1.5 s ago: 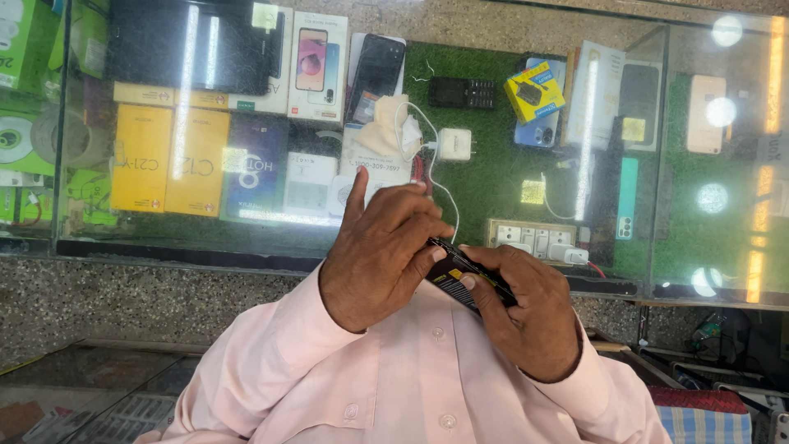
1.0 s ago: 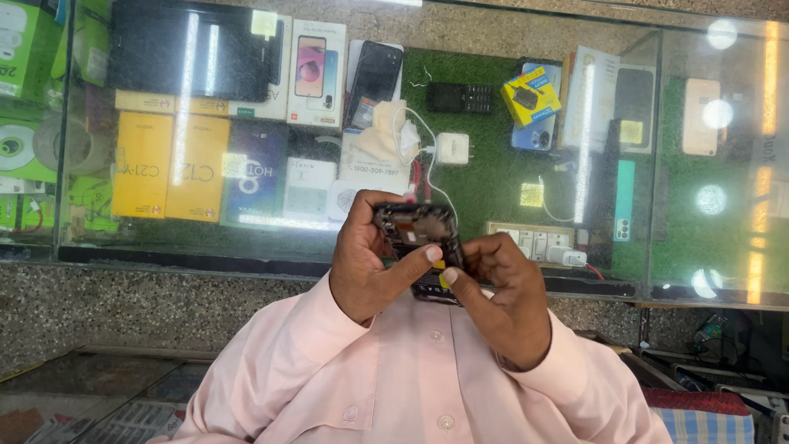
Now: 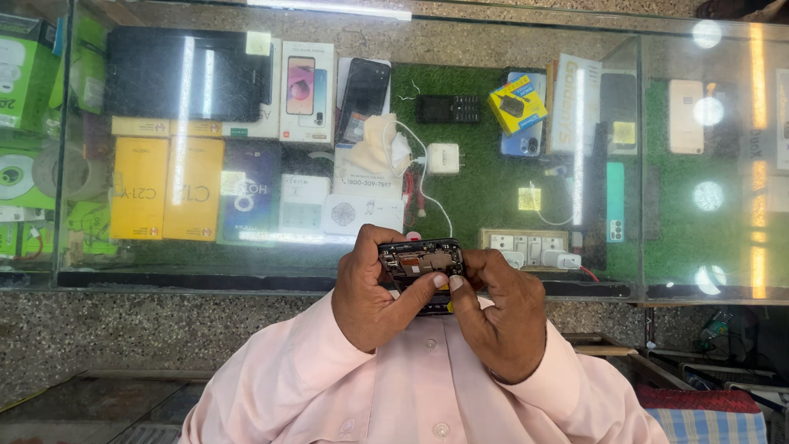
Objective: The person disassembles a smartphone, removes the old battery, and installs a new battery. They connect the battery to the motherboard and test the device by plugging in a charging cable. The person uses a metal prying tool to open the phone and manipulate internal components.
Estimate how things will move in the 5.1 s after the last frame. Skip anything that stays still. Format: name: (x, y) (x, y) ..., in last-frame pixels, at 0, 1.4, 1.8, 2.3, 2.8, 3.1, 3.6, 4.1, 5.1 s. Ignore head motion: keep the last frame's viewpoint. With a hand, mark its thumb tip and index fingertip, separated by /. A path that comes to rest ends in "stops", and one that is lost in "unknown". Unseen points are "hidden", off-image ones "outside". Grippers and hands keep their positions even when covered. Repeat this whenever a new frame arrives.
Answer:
black smartphone with open back: (422, 275) (423, 271) (423, 270) (425, 265) (423, 268) (422, 266) (405, 262) stops
left hand: (437, 277)/(403, 245) (433, 272)/(400, 187) (434, 267)/(418, 207) (432, 266)/(410, 223) (433, 268)/(407, 207) (433, 266)/(430, 220) (415, 250)/(425, 238) (413, 260)/(413, 258) (421, 258)/(414, 252)
right hand: (456, 276)/(458, 262) (441, 289)/(446, 258) (445, 287)/(450, 260) (460, 264)/(470, 247) (458, 262)/(465, 255) (454, 264)/(463, 256) (424, 278)/(433, 257) (422, 285)/(430, 263) (422, 285)/(429, 263)

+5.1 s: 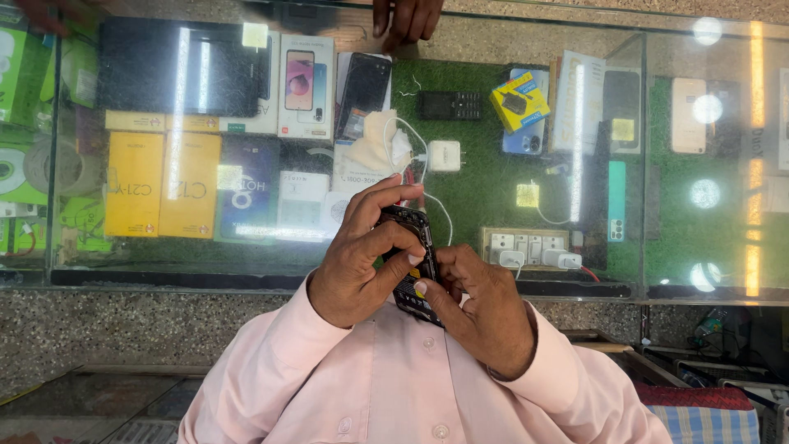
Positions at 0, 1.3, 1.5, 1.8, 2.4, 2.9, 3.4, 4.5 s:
black smartphone with open back: (409, 264) (406, 262) (407, 261) (414, 262) (415, 293) (422, 293) stops
left hand: (424, 259)/(416, 253) (423, 253)/(384, 192) (425, 252)/(388, 197) (427, 256)/(395, 195) (406, 305)/(379, 262) (399, 293)/(385, 277) (401, 295)/(396, 252) (404, 286)/(383, 254)
right hand: (424, 285)/(431, 263) (426, 280)/(438, 263) (428, 278)/(437, 259) (440, 268)/(446, 260) (427, 291)/(423, 260) (452, 310)/(456, 294) (452, 317)/(463, 295) (439, 320)/(454, 300)

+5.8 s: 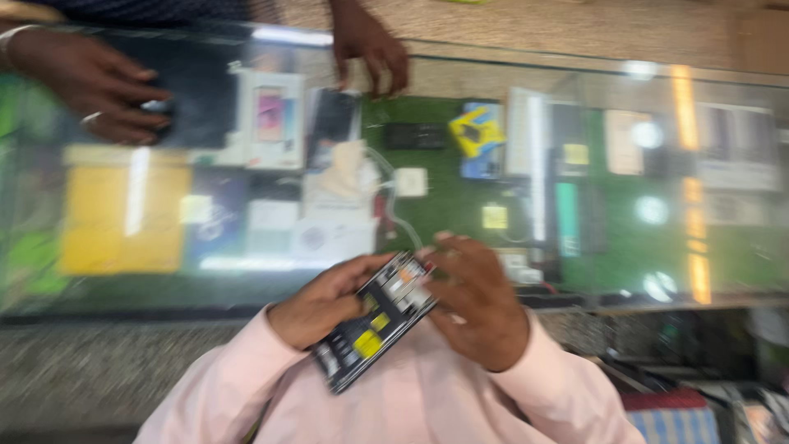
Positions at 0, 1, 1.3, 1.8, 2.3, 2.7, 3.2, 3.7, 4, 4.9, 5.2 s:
black smartphone with open back: (375, 321) (355, 255) (353, 261) (357, 265) (358, 266) (359, 266) (359, 265) (359, 263) (358, 263) (380, 286) (382, 289)
left hand: (362, 308)/(399, 260) (361, 261)/(354, 208) (345, 283)/(348, 221) (349, 285)/(351, 225) (348, 290)/(350, 227) (347, 289)/(349, 230) (368, 293)/(347, 228) (369, 294)/(342, 227) (376, 307)/(341, 231) (372, 323)/(370, 281) (377, 325)/(372, 281)
right hand: (424, 306)/(422, 280) (381, 298)/(397, 269) (382, 319)/(399, 282) (384, 323)/(396, 288) (389, 315)/(398, 289) (384, 307)/(398, 284) (385, 307)/(408, 284) (382, 302)/(409, 270) (381, 293)/(400, 259) (403, 295)/(426, 279) (406, 301)/(429, 291)

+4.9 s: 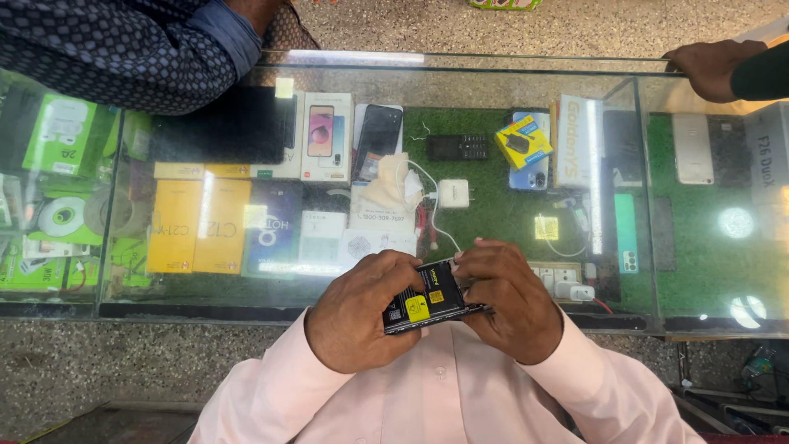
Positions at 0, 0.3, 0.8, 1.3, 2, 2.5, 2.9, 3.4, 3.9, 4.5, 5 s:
black smartphone with open back: (425, 297) (427, 300) (426, 296) (435, 258) (409, 284) (408, 294) (411, 296) (413, 297) (414, 296) (422, 280) (450, 310)
left hand: (417, 333)/(415, 291) (421, 335)/(418, 292) (419, 334)/(414, 292) (409, 285)/(420, 266) (378, 294)/(388, 256) (395, 266)/(388, 264) (404, 264)/(395, 263) (408, 266)/(398, 265) (411, 265)/(402, 264) (411, 275)/(397, 236) (470, 325)/(480, 274)
right hand: (448, 307)/(472, 293) (451, 314)/(474, 305) (448, 311)/(469, 282) (453, 274)/(445, 253) (422, 306)/(431, 292) (438, 311)/(437, 311) (442, 309)/(443, 310) (444, 310)/(445, 311) (446, 310)/(447, 311) (440, 301)/(452, 296) (472, 329)/(468, 309)

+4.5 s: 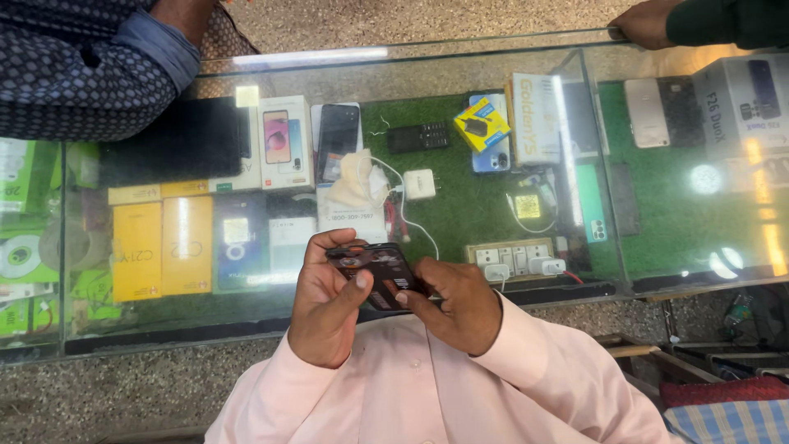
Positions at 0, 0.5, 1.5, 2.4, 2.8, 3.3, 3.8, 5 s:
black smartphone with open back: (380, 279) (413, 305) (359, 340) (256, 389) (277, 383) (291, 367) (365, 331) (312, 268)
thin red rubber band: hidden hidden hidden hidden hidden hidden (425, 306) (373, 291)
left hand: (365, 276)/(350, 238) (431, 318)/(442, 265) (386, 362)/(403, 318) (274, 414)/(304, 359) (290, 412)/(331, 358) (302, 396)/(341, 347) (378, 362)/(411, 319) (314, 258)/(316, 223)
right hand: (401, 298)/(413, 290) (437, 321)/(432, 302) (460, 351)/(445, 325) (412, 305)/(411, 297) (396, 253)/(391, 242) (410, 317)/(407, 316) (427, 302)/(426, 300) (354, 311)/(362, 251)

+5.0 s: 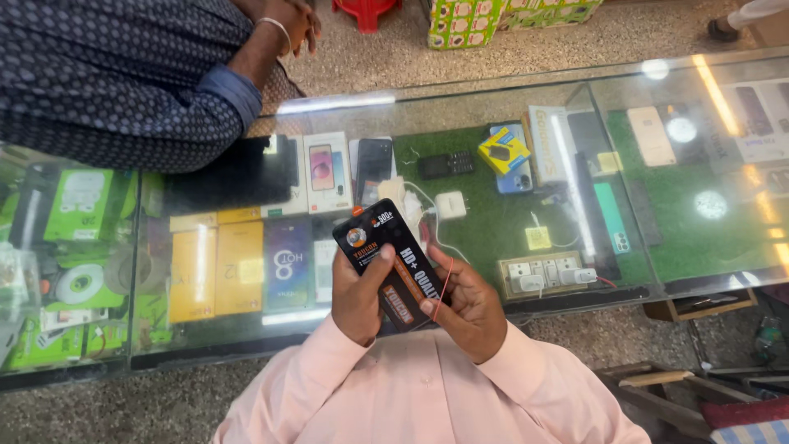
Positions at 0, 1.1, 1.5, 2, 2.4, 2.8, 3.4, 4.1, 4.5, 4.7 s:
black smartphone with open back: (388, 268) (432, 316) (389, 274) (384, 268) (373, 263) (345, 276) (345, 275) (351, 273) stops
thin red rubber band: (443, 287) (447, 301) (396, 273) (389, 263) (375, 259) (347, 274) (348, 272) (355, 271) stops
left hand: (395, 253)/(390, 227) (438, 316)/(442, 282) (376, 260)/(374, 234) (352, 243)/(358, 223) (344, 246)/(348, 227) (318, 260)/(315, 246) (320, 262)/(314, 249) (327, 261)/(321, 247) stops
right hand: (427, 307)/(430, 252) (434, 322)/(436, 268) (428, 314)/(428, 294) (410, 330)/(399, 304) (416, 312)/(418, 307) (362, 314)/(379, 314) (331, 376)/(342, 374) (385, 346)/(396, 341) (513, 343)/(515, 343) (570, 318)/(572, 313)

